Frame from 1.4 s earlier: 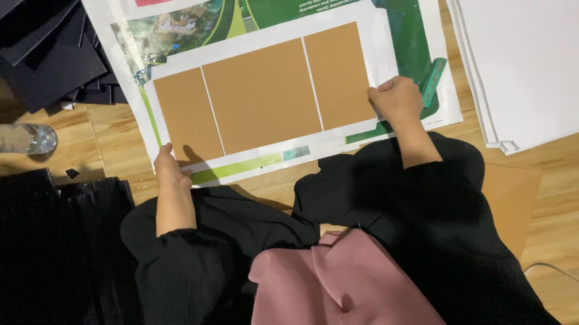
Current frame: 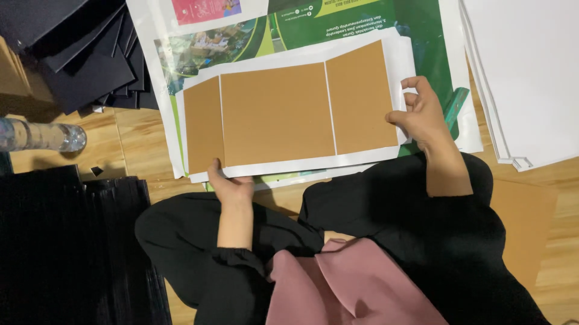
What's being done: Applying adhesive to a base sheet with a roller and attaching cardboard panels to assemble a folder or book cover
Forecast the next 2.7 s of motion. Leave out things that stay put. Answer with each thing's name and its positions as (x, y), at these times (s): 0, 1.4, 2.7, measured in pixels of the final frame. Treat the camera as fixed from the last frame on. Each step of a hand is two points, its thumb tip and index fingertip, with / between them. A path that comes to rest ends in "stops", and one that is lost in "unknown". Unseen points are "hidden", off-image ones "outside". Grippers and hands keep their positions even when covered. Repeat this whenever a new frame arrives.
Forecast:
white sheet with three brown cardboard panels: (280, 113) (291, 92) (281, 91)
small flat black piece: (175, 85) (200, 34) (237, 50)
left hand: (215, 156)/(218, 154) (231, 61)/(205, 33) (107, 100)/(89, 124)
right hand: (386, 120)/(400, 88) (336, 164)/(358, 152) (358, 132)/(360, 104)

